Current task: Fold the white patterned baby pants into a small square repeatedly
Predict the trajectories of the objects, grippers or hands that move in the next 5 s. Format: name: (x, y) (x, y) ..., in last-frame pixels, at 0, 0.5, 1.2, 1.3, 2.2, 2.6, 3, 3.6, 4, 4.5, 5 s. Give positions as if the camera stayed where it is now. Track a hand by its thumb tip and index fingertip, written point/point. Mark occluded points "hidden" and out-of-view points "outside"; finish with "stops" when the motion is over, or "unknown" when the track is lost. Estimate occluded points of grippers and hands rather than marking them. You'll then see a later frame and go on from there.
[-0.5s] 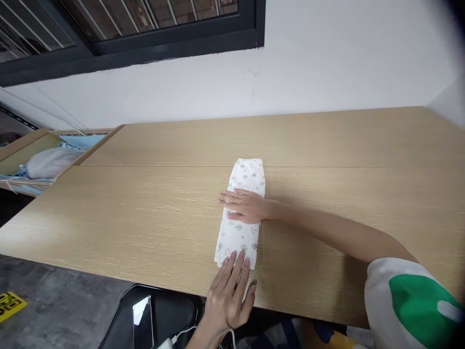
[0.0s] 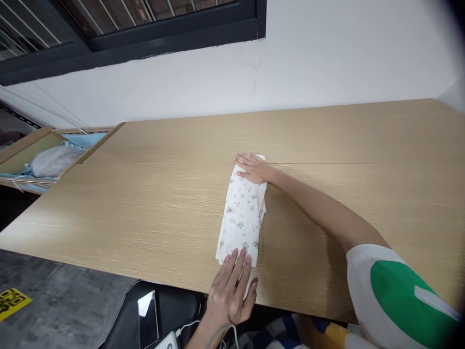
white patterned baby pants: (243, 210) (243, 210) (248, 225) (248, 228) hidden outside (278, 264) (281, 285) stops
right hand: (237, 174)/(233, 161) (238, 173)/(232, 159) (250, 266)/(254, 265) (253, 270)/(254, 269) (290, 333)/(288, 338) (265, 204)/(261, 202) (262, 188)/(259, 188) (259, 190)/(254, 186) (236, 271)/(221, 251) (240, 256)/(225, 240) (246, 219)/(237, 201)

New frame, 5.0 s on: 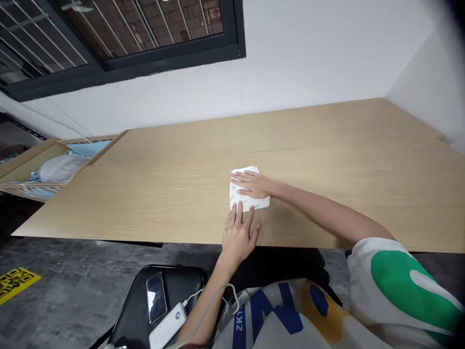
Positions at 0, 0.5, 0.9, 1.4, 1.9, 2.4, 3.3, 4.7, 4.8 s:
white patterned baby pants: (248, 194) (248, 194) (248, 194) (251, 191) (256, 203) (254, 200) stops
left hand: (257, 225)/(253, 207) (252, 222)/(249, 205) (243, 212)/(246, 207) (241, 212)/(242, 210) (244, 223)/(241, 217) (240, 205)/(237, 207) (257, 214)/(248, 193) (252, 206)/(247, 190) (252, 206)/(246, 190)
right hand: (238, 193)/(230, 182) (242, 185)/(236, 172) (255, 211)/(250, 196) (267, 210)/(254, 204) (267, 210)/(265, 210) (264, 190)/(264, 187) (260, 211)/(252, 191) (263, 206)/(253, 191) (263, 206)/(253, 191)

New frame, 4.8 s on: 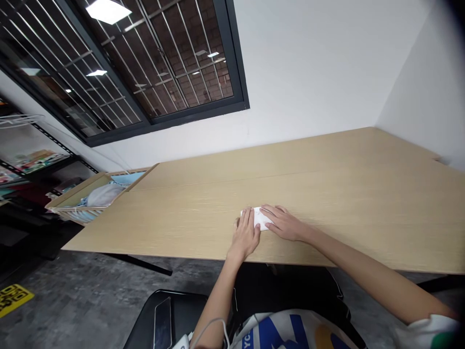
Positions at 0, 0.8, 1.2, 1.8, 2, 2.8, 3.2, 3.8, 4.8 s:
white patterned baby pants: (259, 218) (259, 218) (259, 218) (261, 219) (260, 214) (262, 218) (262, 212) (263, 218) outside
right hand: (267, 224)/(258, 211) (267, 224)/(258, 211) (266, 224)/(258, 211) (274, 225)/(259, 209) (271, 216)/(260, 207) (258, 207)/(253, 198) (255, 234)/(244, 227) (267, 202)/(264, 192) outside

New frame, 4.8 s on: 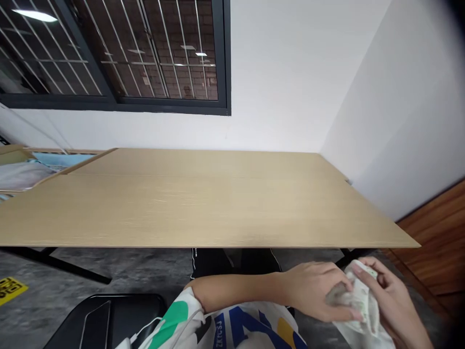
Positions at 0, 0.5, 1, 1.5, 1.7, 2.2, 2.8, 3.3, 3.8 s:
white patterned baby pants: (363, 310) (337, 286) (326, 281) (293, 257) (279, 246) (268, 237) (267, 238) (267, 238) (262, 240)
left hand: (360, 322)/(354, 293) (344, 280)/(347, 273) (306, 233)/(313, 232) (257, 219)/(264, 215) (240, 213)/(246, 205) (222, 213)/(226, 208) (220, 221)/(229, 219) (215, 218)/(225, 214) (211, 222)/(221, 218)
right hand: (353, 271)/(357, 269) (342, 275)/(341, 258) unknown

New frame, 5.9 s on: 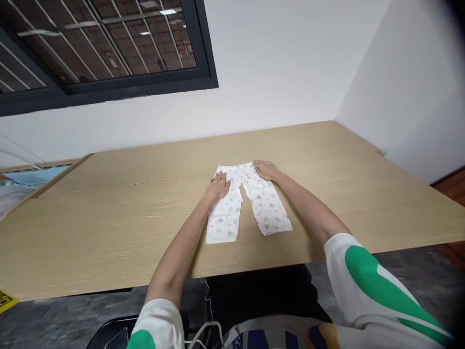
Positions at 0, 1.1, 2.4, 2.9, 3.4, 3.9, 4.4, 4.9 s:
white patterned baby pants: (244, 191) (239, 193) (221, 204) (221, 204) (221, 204) (226, 225) (209, 245) (230, 217)
left hand: (229, 181)/(227, 174) (281, 227)/(277, 236) (242, 259)/(233, 245) (242, 261)/(237, 238) (239, 262)/(235, 238) (225, 286)/(242, 281) (208, 260)/(208, 254) (249, 246)/(242, 227)
right hand: (257, 168)/(252, 167) (243, 157)/(244, 150) (210, 251)/(196, 243) (219, 184)/(216, 177) (220, 176)/(215, 165) (252, 286)/(238, 275) (238, 219)/(234, 215) (235, 190)/(233, 186)

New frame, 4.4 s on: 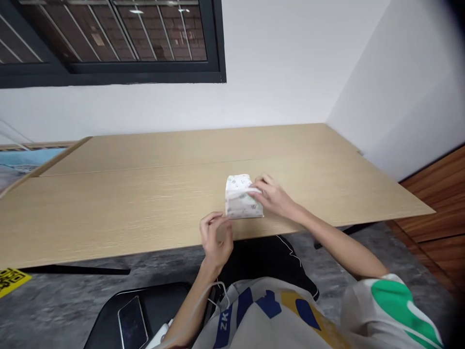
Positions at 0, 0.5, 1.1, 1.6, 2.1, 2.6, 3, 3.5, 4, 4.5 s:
white patterned baby pants: (243, 198) (242, 193) (241, 191) (241, 191) (247, 190) (245, 181) (246, 183) (243, 183) (243, 183) (249, 185)
left hand: (227, 223)/(228, 217) (253, 221)/(247, 206) (259, 225)/(250, 211) (244, 219)/(242, 206) (233, 203)/(234, 203) (228, 184)/(226, 183) (235, 180)/(232, 166) (247, 188)/(244, 174) (237, 184)/(230, 173) (237, 185)/(234, 178)
right hand: (251, 193)/(246, 191) (241, 176)/(239, 173) (231, 206)/(222, 197) (237, 187)/(233, 177) (252, 208)/(245, 198) (249, 176)/(251, 175) (246, 173)/(247, 166) (237, 181)/(235, 172) (241, 182)/(240, 173) (244, 190)/(243, 175)

